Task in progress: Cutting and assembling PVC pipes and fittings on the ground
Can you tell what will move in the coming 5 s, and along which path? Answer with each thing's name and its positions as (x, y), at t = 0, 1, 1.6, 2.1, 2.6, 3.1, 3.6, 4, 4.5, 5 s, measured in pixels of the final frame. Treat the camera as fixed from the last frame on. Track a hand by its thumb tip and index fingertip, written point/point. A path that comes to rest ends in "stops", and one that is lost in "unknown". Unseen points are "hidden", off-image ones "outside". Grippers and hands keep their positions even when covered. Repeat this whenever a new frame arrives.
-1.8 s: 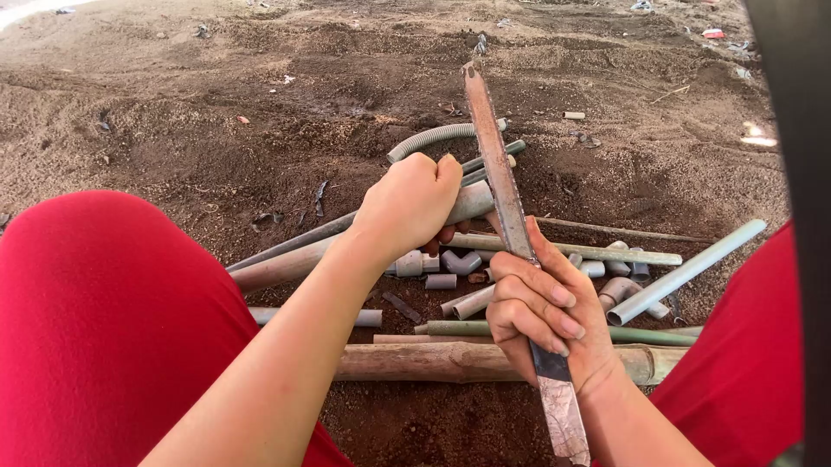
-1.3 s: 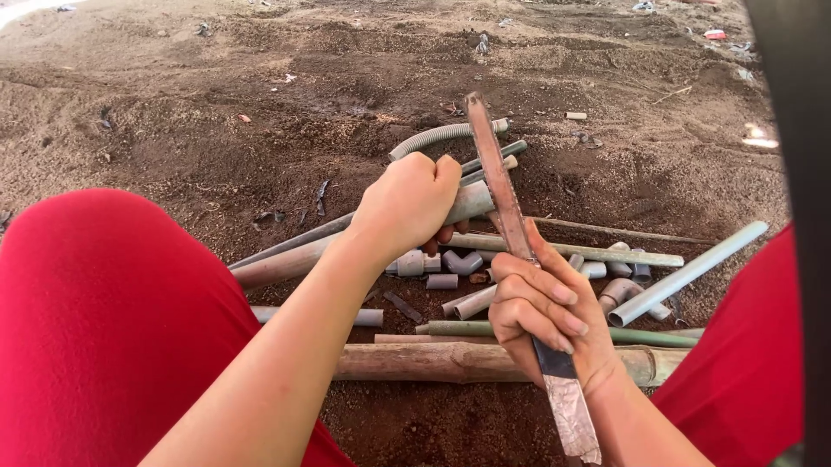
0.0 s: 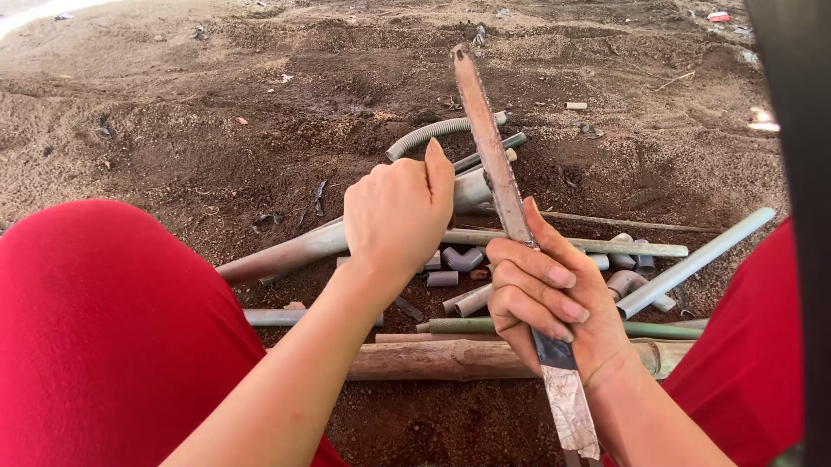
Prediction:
hacksaw blade with taped handle: (525, 257) (532, 276) (532, 264) (525, 262) (509, 264) (524, 304) (486, 325) (497, 322) (512, 247) (482, 266)
long curved pale gray PVC pipe: (266, 262) (269, 268) (267, 262) (267, 262) (264, 276) (247, 303) (321, 150) (408, 181) (361, 161) (355, 163)
left hand: (434, 151)/(415, 208) (454, 179)/(456, 217) (447, 165)/(447, 213) (442, 166)/(439, 213) (445, 181)/(437, 232) (468, 216)/(461, 210) (447, 213)/(445, 237) (454, 229)/(479, 247) (406, 177)/(425, 183) (399, 179)/(418, 185)
right hand: (541, 205)/(549, 242) (531, 226)/(517, 207) (545, 199)/(501, 182) (527, 212)/(492, 194) (499, 232)/(485, 204) (514, 218)/(495, 243) (480, 257)/(461, 264) (488, 269)/(476, 262) (490, 260)/(473, 252) (474, 280)/(456, 293)

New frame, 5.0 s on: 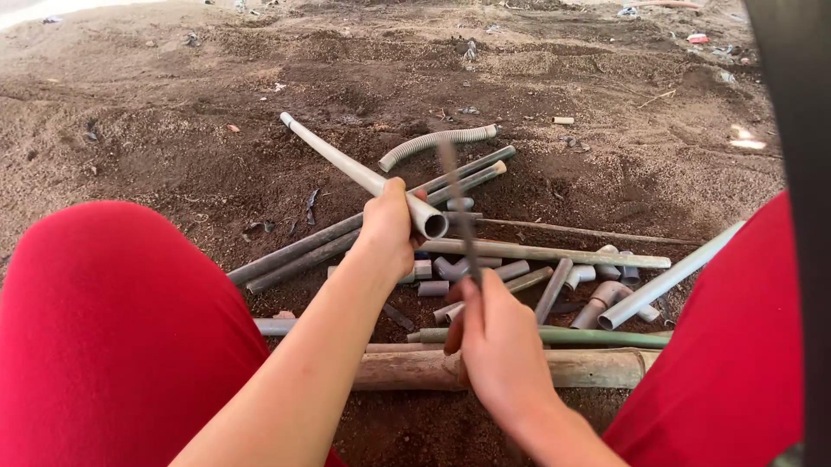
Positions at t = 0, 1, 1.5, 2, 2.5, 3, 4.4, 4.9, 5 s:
hacksaw blade with taped handle: (474, 270) (429, 330) (443, 338) stops
long curved pale gray PVC pipe: (351, 166) (264, 183) (277, 229) (300, 224) (295, 223) (282, 183) (270, 211) stops
dirty brownish-gray PVC pipe: (517, 284) (517, 284) (517, 284) (517, 284) (520, 284) (534, 256) (505, 378) (496, 377) (496, 376)
short pale PVC pipe offcut: (504, 274) (504, 274) (504, 274) (504, 274) (493, 305) (489, 281) (427, 456) stops
left hand: (393, 183)/(412, 190) (363, 222)/(371, 223) (379, 281)/(387, 291) (388, 264)/(398, 268) (401, 277)/(403, 279) (357, 196)/(365, 201) (359, 252)/(377, 254) (355, 257)/(365, 269) (353, 253)/(364, 264)
right hand: (466, 283)/(449, 295) (469, 361)/(478, 347) (541, 317)/(543, 325) (520, 320)/(505, 296) (516, 307)/(501, 292) (448, 274)/(477, 258) (418, 311)/(418, 339) (413, 305)/(420, 335) (413, 305)/(420, 334)

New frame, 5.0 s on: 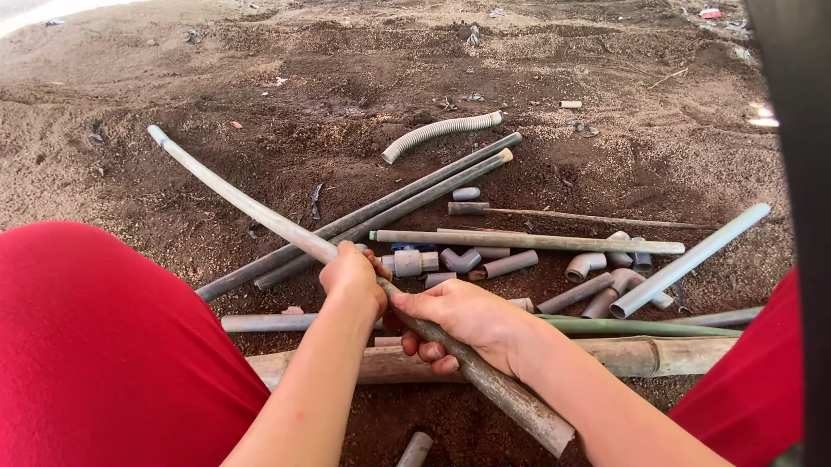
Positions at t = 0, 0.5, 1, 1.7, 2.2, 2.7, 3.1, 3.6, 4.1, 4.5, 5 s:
long curved pale gray PVC pipe: (256, 210) (250, 199) (250, 200) (247, 205) (247, 201) (244, 200) (254, 205) (250, 205) (264, 215) (281, 204) (301, 198)
dirty brownish-gray PVC pipe: (473, 363) (504, 326) (540, 285) stops
short gray PVC pipe: (575, 293) (575, 293) (575, 293) (550, 289) (372, 217) (367, 228) (409, 282) (412, 290) (422, 291) (427, 281) (424, 290)
left hand: (342, 247)/(354, 258) (341, 233)/(349, 234) (357, 235)/(359, 234) (350, 245)/(355, 246) (354, 244)/(356, 245) (346, 245)/(349, 245) (359, 253)/(368, 255) (354, 246)/(361, 248) (359, 258)/(370, 261) (368, 245)/(378, 254) (374, 248)/(384, 261)
right hand: (396, 295)/(404, 324) (478, 344)/(480, 348) (540, 310)/(542, 292) (565, 280)/(619, 268) (433, 277)/(462, 281) (448, 280)/(470, 279) (410, 309)/(396, 316) (409, 328)/(389, 293) (409, 322)/(391, 299) (406, 312)/(397, 294) (410, 309)/(399, 311)

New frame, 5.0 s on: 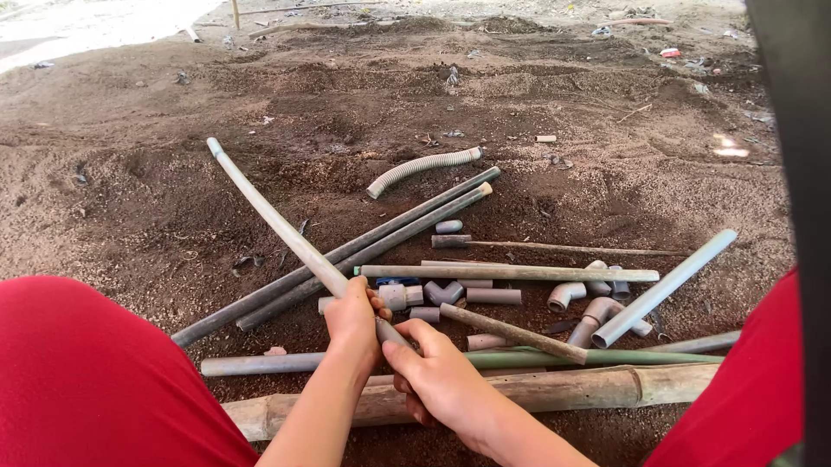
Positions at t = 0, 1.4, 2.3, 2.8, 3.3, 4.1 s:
long curved pale gray PVC pipe: (286, 232) (268, 229) (264, 218) (188, 236) (178, 306) (158, 248)
short gray PVC pipe: (392, 339) (376, 335) (365, 310) (358, 293) (355, 317) (360, 325)
light blue-gray PVC pipe: (665, 287) (671, 287) (583, 265) (574, 352) (553, 372) (544, 384)
left hand: (359, 280)/(368, 292) (340, 269)/(349, 276) (321, 245)/(331, 252) (290, 251)/(299, 259) (281, 297)/(292, 301) (284, 279)/(293, 280)
right hand: (391, 344)/(381, 345) (594, 341)/(599, 322) (513, 237)/(522, 212) (408, 344)/(409, 313) (389, 352)/(397, 337) (386, 358)/(398, 351)

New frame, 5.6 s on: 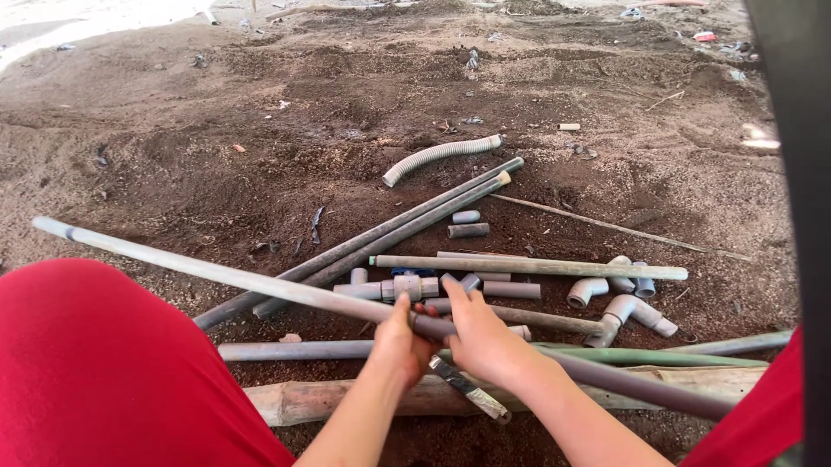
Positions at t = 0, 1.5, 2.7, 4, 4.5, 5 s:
long curved pale gray PVC pipe: (221, 274) (212, 178) (266, 156) (261, 145) (256, 143) (251, 139)
dirty brownish-gray PVC pipe: (525, 317) (525, 317) (525, 317) (529, 318) (506, 296) (437, 365)
short gray PVC pipe: (396, 315) (282, 243) (294, 206) (289, 188) (285, 183) (277, 173)
light blue-gray PVC pipe: (578, 370) (391, 351) (366, 312) (340, 267) (340, 254) (319, 222)
left hand: (398, 294)/(417, 303) (339, 276)/(290, 262) (368, 286)/(367, 285) (366, 285)/(373, 288) (359, 266)/(378, 267) (326, 236)/(360, 236)
right hand: (461, 338)/(445, 282) (379, 357)/(379, 366) (386, 414)/(411, 379) (573, 326)/(580, 314) (523, 320)/(532, 321) (461, 421)/(455, 416)

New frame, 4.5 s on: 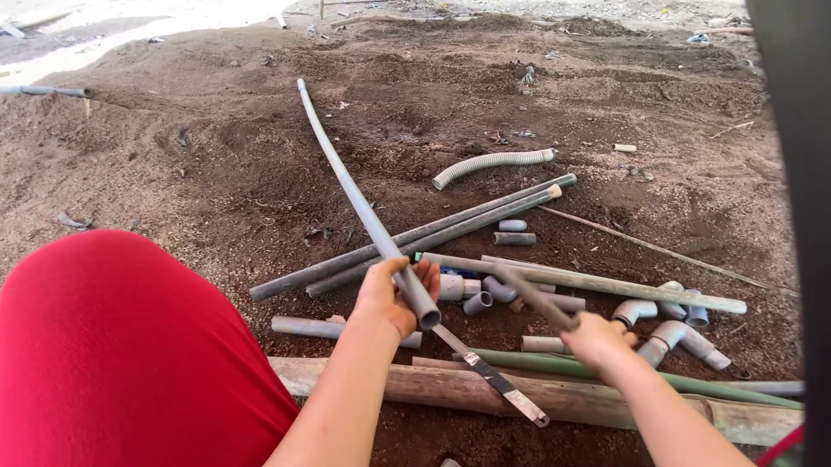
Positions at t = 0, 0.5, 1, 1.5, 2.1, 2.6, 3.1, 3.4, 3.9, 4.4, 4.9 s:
dirty brownish-gray PVC pipe: (545, 306) (486, 358) (509, 382) (515, 384) (479, 373) (488, 366) (548, 368) (625, 315) (639, 369) stops
short gray PVC pipe: (341, 174) (335, 163) (336, 167) (340, 167) (338, 166) (336, 165) (326, 162) (326, 162) (331, 169) (329, 171) (336, 173)
light blue-gray PVC pipe: (386, 246) (369, 213) (368, 219) (369, 221) (371, 219) (367, 220) (351, 220) (359, 222) (370, 237) (361, 243) (368, 243)
small gray PVC coupling: (478, 304) (478, 304) (478, 304) (478, 304) (478, 304) (478, 304) (478, 304) (478, 304) (478, 304) (478, 304) (418, 287)
left hand: (403, 260)/(421, 263) (373, 227)/(406, 231) (373, 230)/(397, 240) (369, 232)/(393, 238) (368, 235)/(401, 239) (365, 232)/(393, 236) (351, 239)/(374, 243) (362, 242)/(381, 252) (368, 262)/(397, 266) (358, 269)/(377, 276) (367, 267)/(392, 272)
right hand: (561, 333)/(569, 335) (499, 421)/(492, 416) (497, 419)/(497, 421) (468, 384)/(440, 406) (436, 360)/(420, 376) (442, 374)/(447, 384) (542, 410)/(517, 405) (571, 344)/(590, 307) (493, 341)/(480, 307) (479, 337)/(476, 309) (467, 310)/(468, 323)

